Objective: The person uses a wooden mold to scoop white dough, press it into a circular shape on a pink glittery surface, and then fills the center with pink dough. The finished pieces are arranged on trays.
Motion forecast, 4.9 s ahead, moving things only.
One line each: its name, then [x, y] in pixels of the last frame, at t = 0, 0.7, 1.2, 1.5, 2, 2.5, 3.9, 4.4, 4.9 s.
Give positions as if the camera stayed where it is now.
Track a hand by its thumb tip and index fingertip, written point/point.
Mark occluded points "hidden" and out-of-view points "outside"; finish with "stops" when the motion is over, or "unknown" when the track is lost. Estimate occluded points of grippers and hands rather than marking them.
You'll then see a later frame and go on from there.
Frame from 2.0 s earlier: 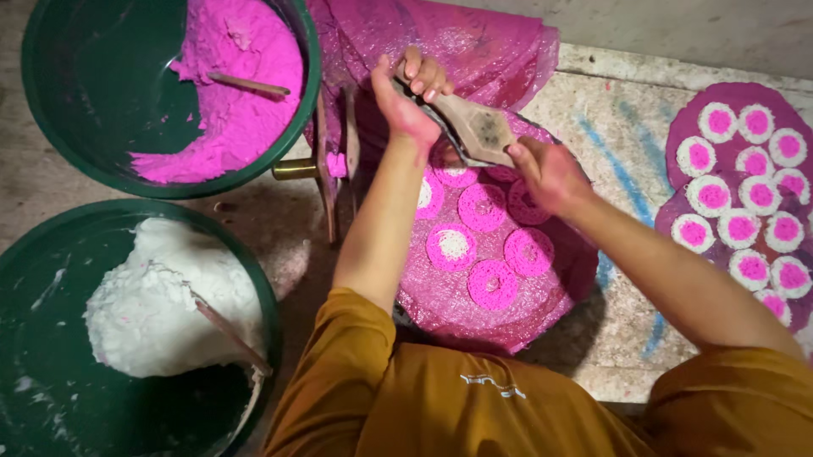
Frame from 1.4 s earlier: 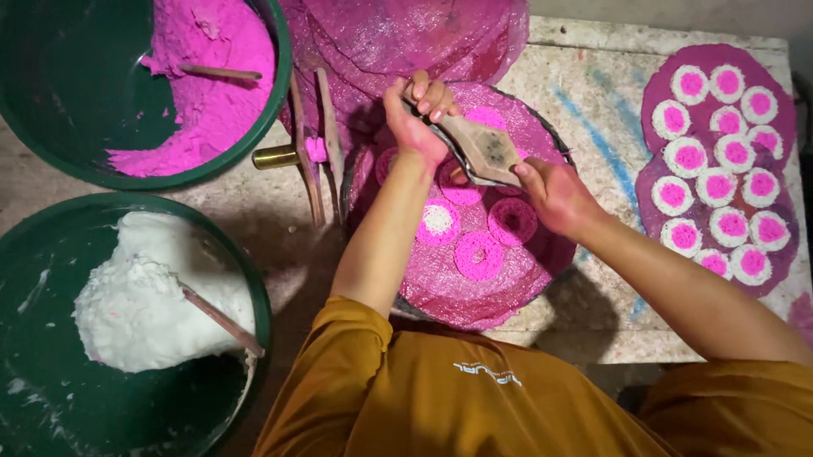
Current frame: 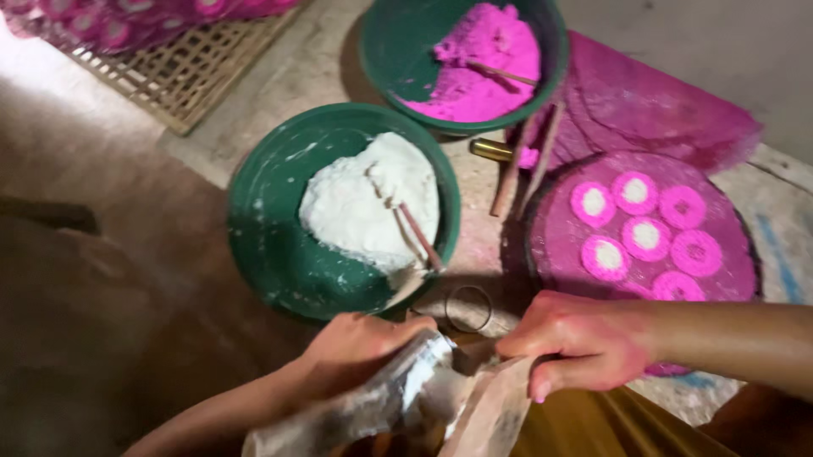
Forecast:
wooden dough press with brass nozzle and white plunger: [445, 400] [265, 219] [256, 249] [258, 249] [254, 243] [251, 236] [325, 227] [295, 195] [312, 180]
wooden spatula with white dough on it: [417, 235] [419, 215] [441, 237] [411, 284] [420, 257] [400, 258] [385, 233] [389, 232] [401, 214]
left hand: [407, 354]/[429, 323] [295, 238]/[289, 227] [285, 247]/[258, 236] [287, 246]/[252, 230] [282, 243]/[253, 226] [282, 237]/[255, 220] [339, 224]/[326, 188] [314, 186]/[281, 156] [343, 185]/[290, 148]
right hand: [535, 395]/[544, 369] [385, 203]/[399, 178] [447, 218]/[450, 223] [415, 269]/[442, 278] [435, 252]/[440, 255] [406, 263]/[409, 264] [391, 230]/[387, 221] [399, 255]/[381, 227] [416, 242]/[403, 219]

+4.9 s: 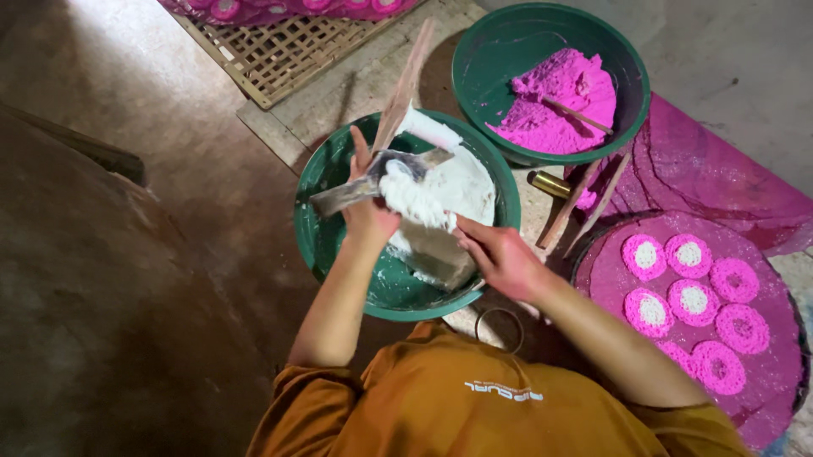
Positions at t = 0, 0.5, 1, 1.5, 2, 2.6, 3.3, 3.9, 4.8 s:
wooden dough press with brass nozzle and white plunger: [385, 165] [415, 223] [409, 215] [402, 201] [381, 172] [371, 150] [572, 283] [710, 423] outside
wooden spatula with white dough on it: [447, 221] [529, 234] [533, 220] [546, 214] [424, 180] [433, 202] [468, 197] stops
left hand: [411, 176]/[374, 131] [441, 240]/[443, 201] [433, 241]/[433, 201] [423, 232]/[421, 179] [400, 184]/[375, 147] [391, 154]/[367, 124] [543, 316]/[555, 274] [701, 414]/[705, 410] [596, 293]/[621, 271]
right hand: [466, 245]/[458, 221] [463, 247]/[462, 237] [460, 236]/[454, 224] [463, 232]/[460, 219] [449, 208]/[431, 167] [450, 218]/[442, 202] [686, 285]/[758, 186] outside outside

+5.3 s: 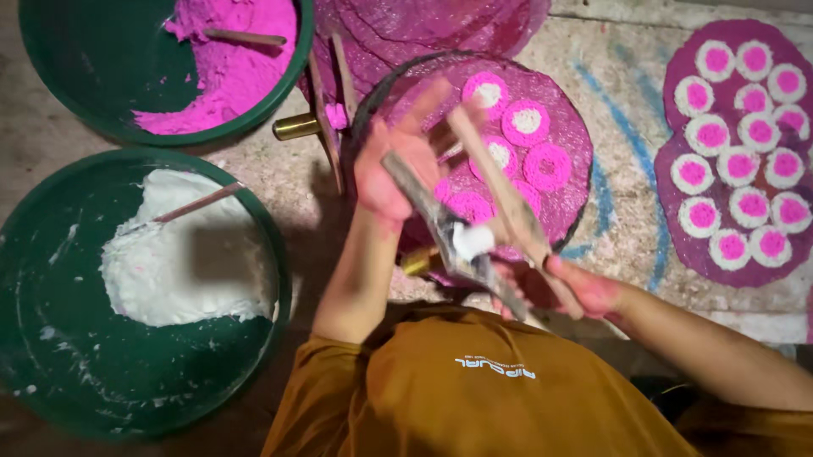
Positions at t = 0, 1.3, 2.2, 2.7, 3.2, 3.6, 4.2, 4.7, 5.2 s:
wooden dough press with brass nozzle and white plunger: [480, 239] [449, 161] [508, 184] [574, 184] [577, 183] [621, 157] [605, 134] [608, 61] [599, 68]
left hand: [374, 129]/[438, 93] [330, 81]/[357, 69] [415, 96]/[441, 97] [484, 88]/[509, 88] [512, 78]/[534, 85] [550, 50]/[570, 53] [557, 15]/[595, 22] [385, 161]/[386, 141] [403, 171]/[392, 138]
right hand: [561, 254]/[497, 277] [504, 179]/[486, 202] [554, 211]/[537, 237] [627, 212]/[598, 244] [623, 207]/[595, 230] [677, 186]/[644, 218] [656, 170]/[602, 184] [595, 92]/[644, 88] [585, 132]/[593, 124]

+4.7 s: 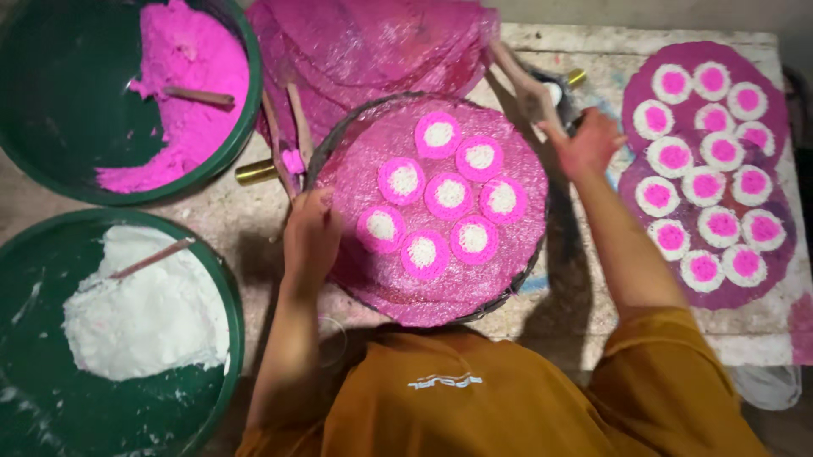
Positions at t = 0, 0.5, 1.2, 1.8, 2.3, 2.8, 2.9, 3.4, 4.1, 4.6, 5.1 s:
wooden dough press with brass nozzle and white plunger: [546, 96] [540, 103] [540, 103] [540, 103] [540, 103] [540, 103] [540, 103] [533, 106] [393, 250] [328, 243] [336, 225]
round pink mesh sheet with eight pink, white-centred cakes: [445, 197] [445, 194] [441, 186] [530, 201] [667, 261] [652, 263] stops
thin ring mold: [328, 343] [328, 343] [328, 343] [328, 343] hidden hidden hidden [312, 332] [341, 260] stops
left hand: [331, 207]/[330, 188] [355, 214]/[342, 183] [347, 211]/[350, 187] [467, 187]/[481, 154] [633, 201]/[662, 185] [373, 215]/[375, 190] [319, 264]/[308, 241] [291, 328]/[287, 331] [218, 228]/[283, 173] [185, 216]/[221, 221] [203, 195]/[237, 208]
right hand: [537, 125]/[583, 118] [531, 163]/[539, 155] [520, 162]/[528, 155] [653, 212]/[653, 202] [791, 316]/[806, 304] [611, 198]/[635, 175] [568, 179]/[602, 136] [538, 151]/[576, 110] [444, 257]/[439, 287] [370, 243]/[410, 267] [368, 236]/[402, 238]

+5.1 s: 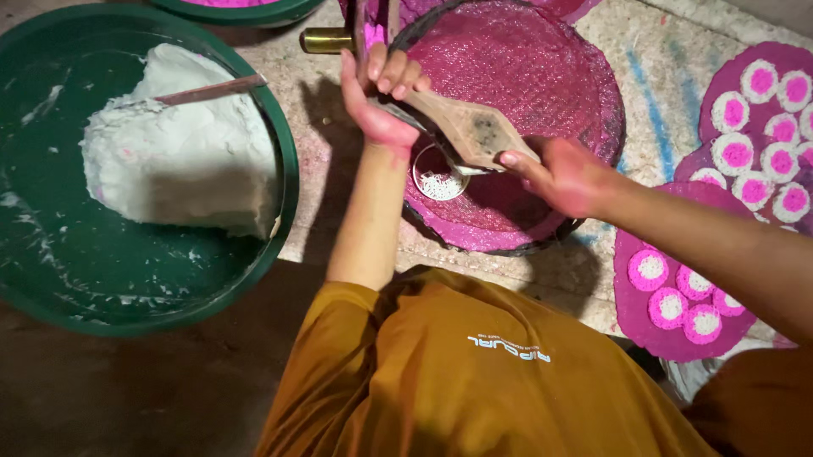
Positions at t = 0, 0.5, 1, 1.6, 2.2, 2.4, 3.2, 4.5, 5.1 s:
wooden dough press with brass nozzle and white plunger: [473, 135] [463, 154] [636, 151] [596, 203] outside outside outside outside [114, 245]
wooden spatula with white dough on it: [210, 91] [210, 91] [210, 91] [210, 91] [210, 91] [210, 91] [177, 86] [264, 210] [199, 203]
thin ring mold: [441, 173] [441, 173] [443, 174] [434, 104] stops
left hand: [341, 52]/[371, 79] [338, 75]/[369, 101] [453, 213]/[433, 131] [519, 240]/[566, 145] [386, 416]/[415, 379] [301, 416]/[305, 370] [63, 275]/outside [37, 277]/outside [183, 242]/[135, 207]
right hand: [505, 157]/[522, 171] [500, 167]/[512, 194] [683, 193]/[613, 196] [590, 278]/[586, 251] outside/[495, 416] outside/[435, 406] [146, 111]/[118, 103] [247, 234]/[259, 223] [167, 235]/[168, 222]

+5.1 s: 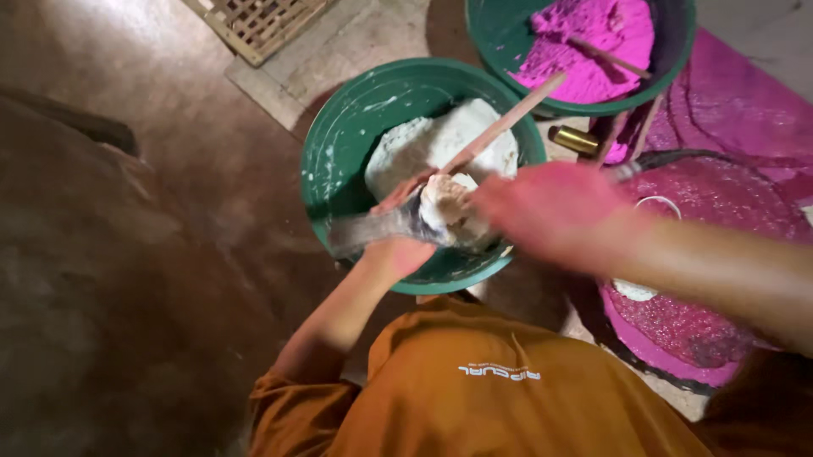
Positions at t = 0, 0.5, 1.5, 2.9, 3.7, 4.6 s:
wooden dough press with brass nozzle and white plunger: [426, 203] [429, 184] [384, 140] [758, 320] [764, 363] outside
wooden spatula with white dough on it: [470, 206] [471, 201] [442, 136] hidden [479, 182] [479, 182]
thin ring mold: [657, 216] [657, 216] [657, 216] [657, 216] [657, 216] [649, 277]
left hand: [443, 226]/[436, 186] [446, 217]/[437, 157] [409, 158]/[379, 114] [644, 260]/[668, 265] [691, 330]/[731, 296] [619, 299]/[646, 292]
right hand: [507, 217]/[498, 208] [518, 220]/[510, 210] [496, 196]/[470, 141] outside outside/[731, 382] outside/[792, 404]

